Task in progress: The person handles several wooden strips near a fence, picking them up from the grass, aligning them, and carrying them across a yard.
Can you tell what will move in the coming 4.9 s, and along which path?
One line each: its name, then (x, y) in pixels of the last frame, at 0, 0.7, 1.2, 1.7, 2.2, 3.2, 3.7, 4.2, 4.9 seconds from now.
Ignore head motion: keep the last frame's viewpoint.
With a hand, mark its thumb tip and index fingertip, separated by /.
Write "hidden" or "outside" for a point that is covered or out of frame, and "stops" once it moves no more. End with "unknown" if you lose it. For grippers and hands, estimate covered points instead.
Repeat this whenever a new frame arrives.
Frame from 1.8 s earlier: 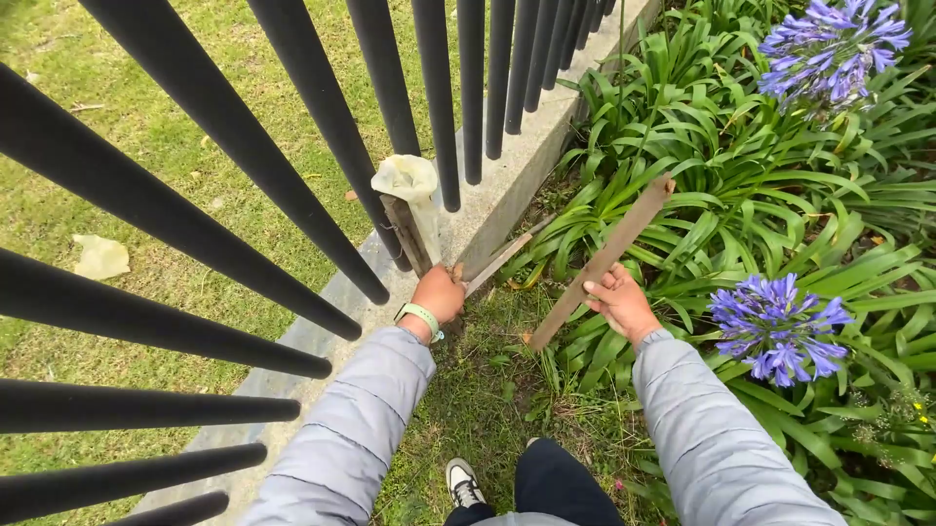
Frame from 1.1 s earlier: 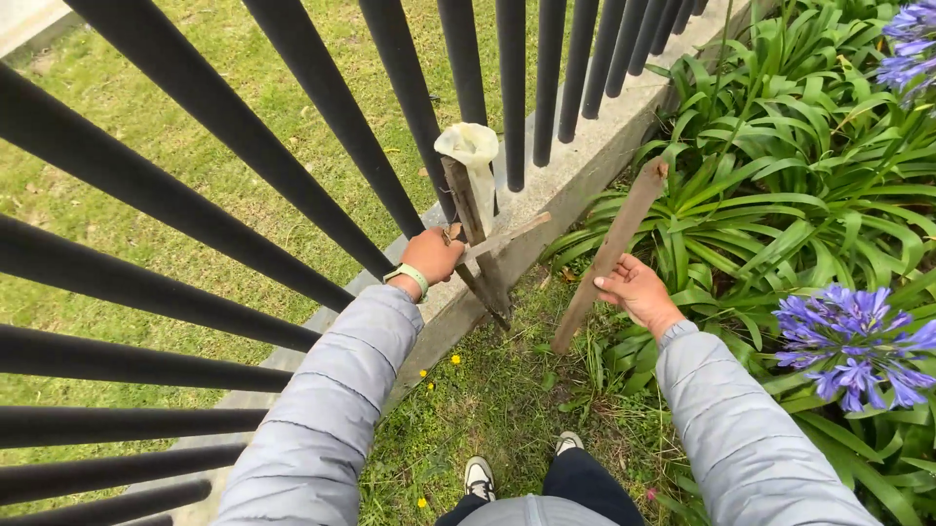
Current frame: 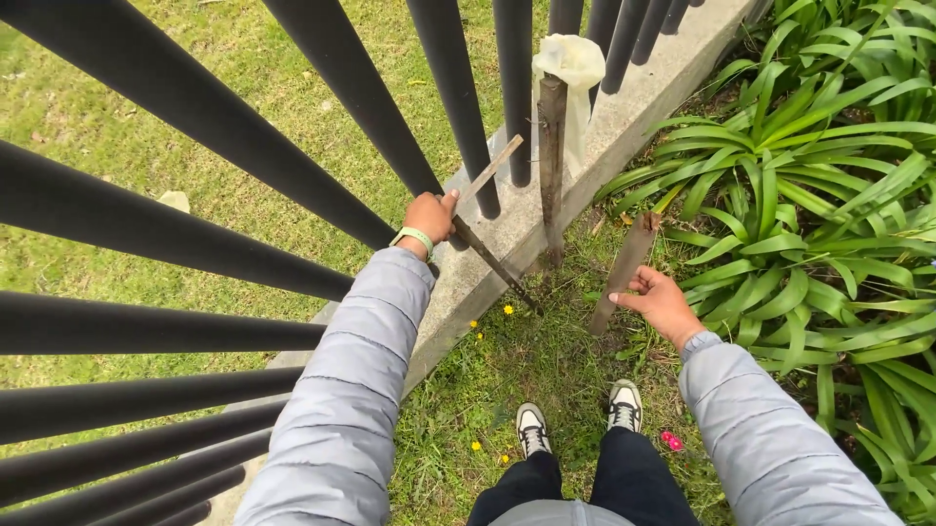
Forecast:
thin pale wooden strip: (480, 180) (437, 197) (439, 191) (439, 233) (438, 239) (459, 256) (463, 247) (484, 298) (456, 311)
wide brown wooden slat: (623, 273) (613, 270) (599, 280) (590, 303) (592, 328) (570, 367) (594, 382) (615, 362) (549, 331)
left hand: (458, 191)/(452, 219) (430, 187)/(434, 186) (419, 244)/(418, 227) (414, 282)/(413, 264) (411, 293)/(409, 276) (433, 310)/(431, 294) (457, 318)/(452, 286) (458, 338)/(465, 319) (438, 349)/(441, 334)
right hand: (610, 302)/(619, 279) (602, 299)/(609, 276) (585, 306)/(595, 281) (570, 324)/(583, 306) (570, 346)/(584, 330) (543, 380)/(560, 370) (568, 392)/(585, 383) (591, 379)/(602, 365) (533, 351)/(543, 340)

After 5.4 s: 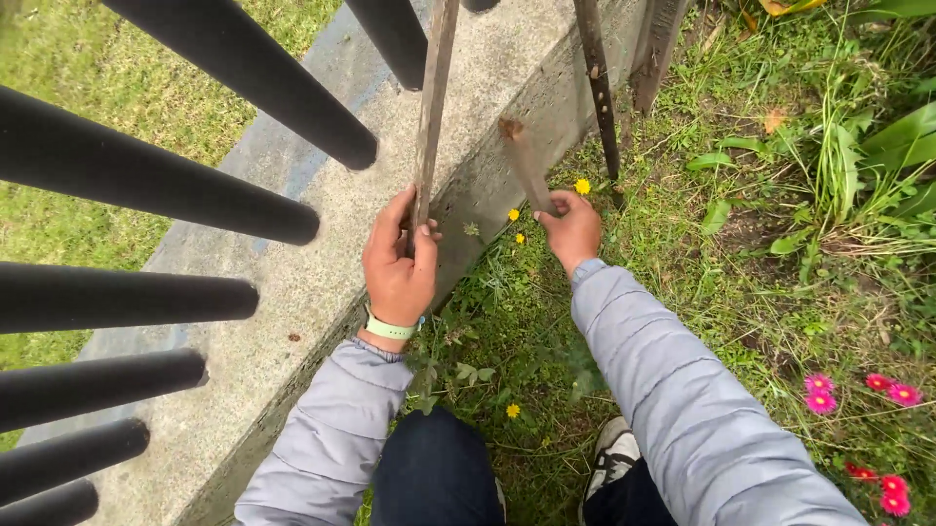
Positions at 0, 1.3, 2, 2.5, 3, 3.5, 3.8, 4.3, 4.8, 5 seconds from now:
thin pale wooden strip: (433, 105) outside (514, 35) (503, 17) (510, 72) (524, 64) (543, 18) (578, 124) (577, 125) (569, 156)
wide brown wooden slat: (531, 178) (574, 228) stops
left hand: (419, 226)/(411, 187) (467, 108)/(474, 49) (403, 19)/(415, 20) outside (424, 25)/(427, 45) (425, 42)/(443, 38) (422, 57)/(434, 33) (513, 165)/(515, 160) (506, 186)/(508, 176) (508, 194)/(511, 189)
right hand: (532, 217)/(548, 201) (691, 227)/(706, 205) (682, 231)/(677, 213) stops

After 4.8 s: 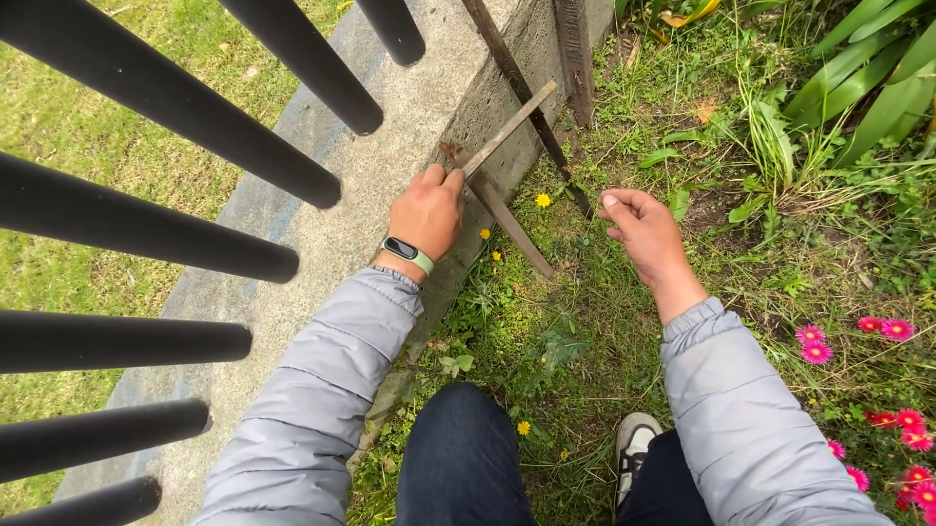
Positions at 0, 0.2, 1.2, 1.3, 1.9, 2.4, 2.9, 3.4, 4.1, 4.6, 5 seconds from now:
thin pale wooden strip: (503, 133) (505, 161) (472, 101) (484, 125) (453, 76) (364, 57) (392, 20) (454, 85) (554, 71) (509, 130) (519, 163)
left hand: (455, 197)/(456, 187) (460, 204)/(462, 200) (423, 182)/(417, 166) (432, 189)/(431, 175) (401, 157)/(399, 143) (351, 157)/(341, 131) (343, 128)/(339, 99) (402, 156)/(399, 147) (526, 160)/(530, 148) (462, 170)/(466, 163) (475, 193)/(474, 186)
right hand: (608, 201)/(603, 194) (611, 202)/(607, 194) (639, 200)/(636, 190) (636, 199)/(633, 189) (627, 196)/(625, 193) (631, 196)/(628, 194) (620, 198)/(621, 196) (622, 197)/(620, 196) (543, 251)/(545, 188) (594, 217)/(611, 178) (600, 213)/(610, 187)

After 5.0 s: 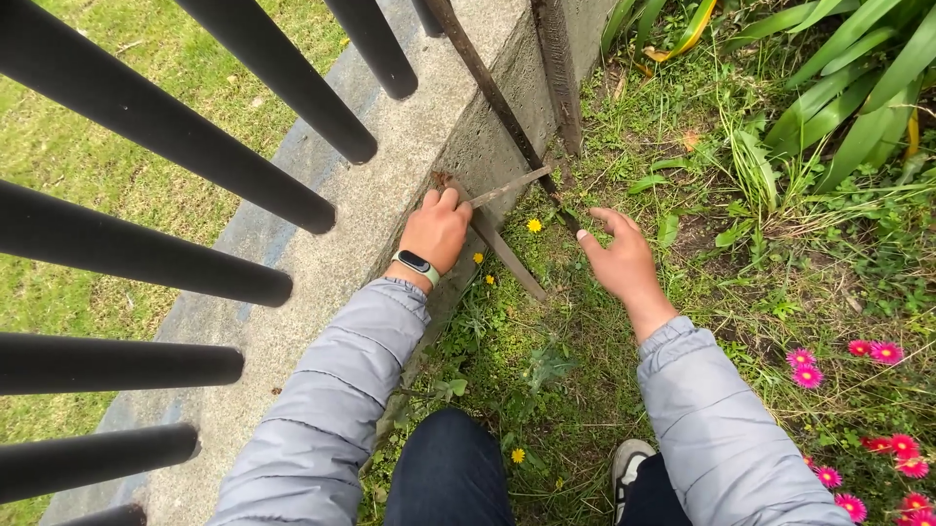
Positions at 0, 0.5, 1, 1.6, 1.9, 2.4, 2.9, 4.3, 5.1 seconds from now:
thin pale wooden strip: (503, 190) (512, 181) (479, 110) (369, 53) (353, 55) (357, 72) (384, 79) (404, 137) (400, 153)
left hand: (461, 219)/(460, 212) (481, 220)/(480, 216) (426, 176)/(431, 169) (345, 135)/(340, 113) (333, 139)/(327, 117) (333, 169)/(326, 145) (348, 178)/(343, 155) (357, 202)/(357, 188) (349, 220)/(346, 203)
right hand: (580, 238)/(589, 214) (589, 235)/(600, 209) (589, 228)/(610, 196) (571, 226)/(611, 175) (572, 227)/(607, 184) (568, 230)/(592, 197) (565, 231)/(589, 198) stops

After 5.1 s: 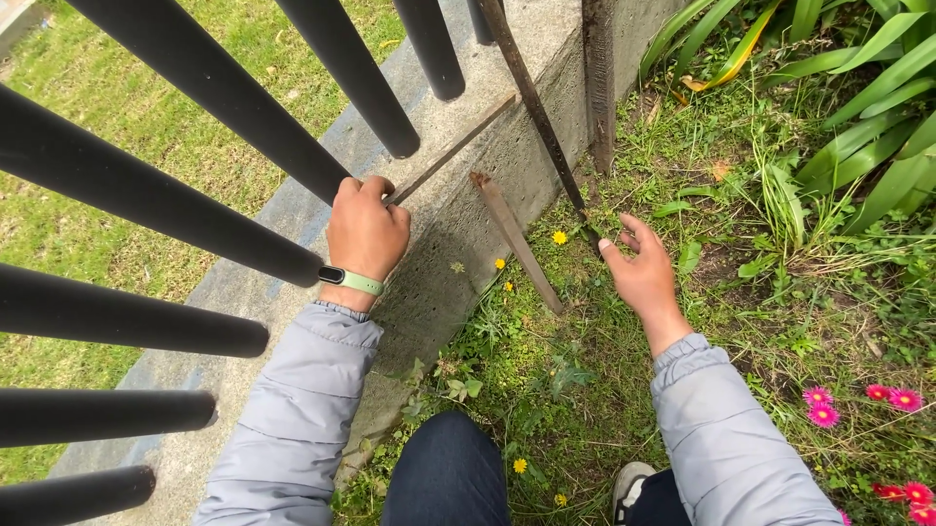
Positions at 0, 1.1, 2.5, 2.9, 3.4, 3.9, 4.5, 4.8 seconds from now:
thin pale wooden strip: (448, 152) (373, 197) (407, 55) (527, 142) (539, 172) (556, 164) (568, 254) (556, 220)
long dark wooden stick: (537, 111) (532, 120) (544, 130) stops
left hand: (392, 211)/(390, 195) (323, 273)/(323, 254) (372, 129)/(380, 100) (455, 198)/(468, 184) (498, 230)/(503, 218) (515, 241)/(522, 221) (540, 277)/(541, 270) (521, 243)/(523, 235)
right hand: (604, 248)/(622, 220) (500, 47)/(509, 37) (624, 224)/(648, 189) (664, 221)/(690, 190) (654, 217)/(674, 189) (651, 216)/(668, 191) (655, 215)/(669, 193) (645, 216)/(666, 192)

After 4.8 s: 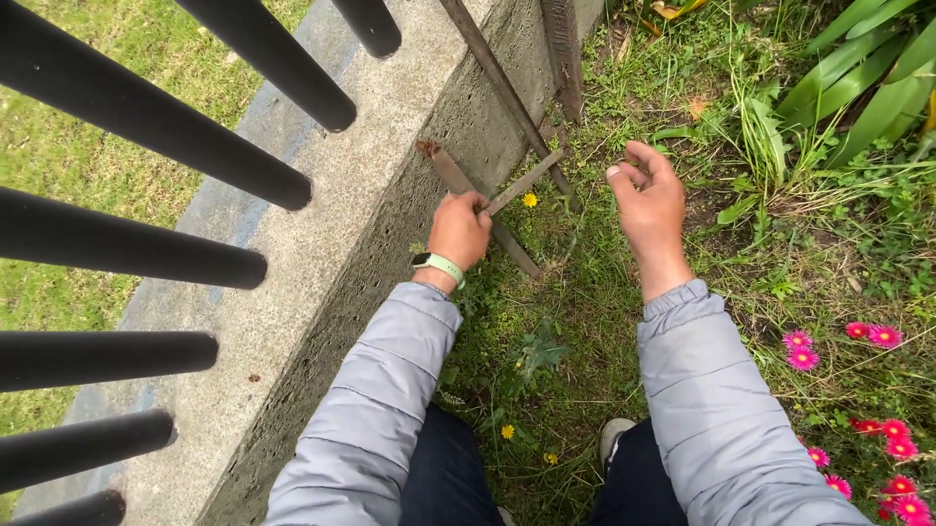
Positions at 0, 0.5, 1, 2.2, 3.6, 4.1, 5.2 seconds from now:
thin pale wooden strip: (519, 186) (449, 125) (363, 122) (372, 150) (364, 148) (358, 147) (466, 136)
long dark wooden stick: (502, 85) (502, 85) (502, 85) (466, 40) (447, 33) (461, 32) (473, 63)
left hand: (483, 214)/(485, 205) (355, 216)/(349, 196) (302, 226)/(298, 212) (317, 242)/(314, 231) (313, 242)/(304, 230) (311, 243)/(302, 229) (411, 182)/(413, 173)
right hand: (611, 175)/(633, 146) (571, 185)/(585, 172) (520, 112)/(535, 101) (457, 3)/outside (453, 53)/(463, 32) (466, 39)/(472, 20) (580, 192)/(588, 175)

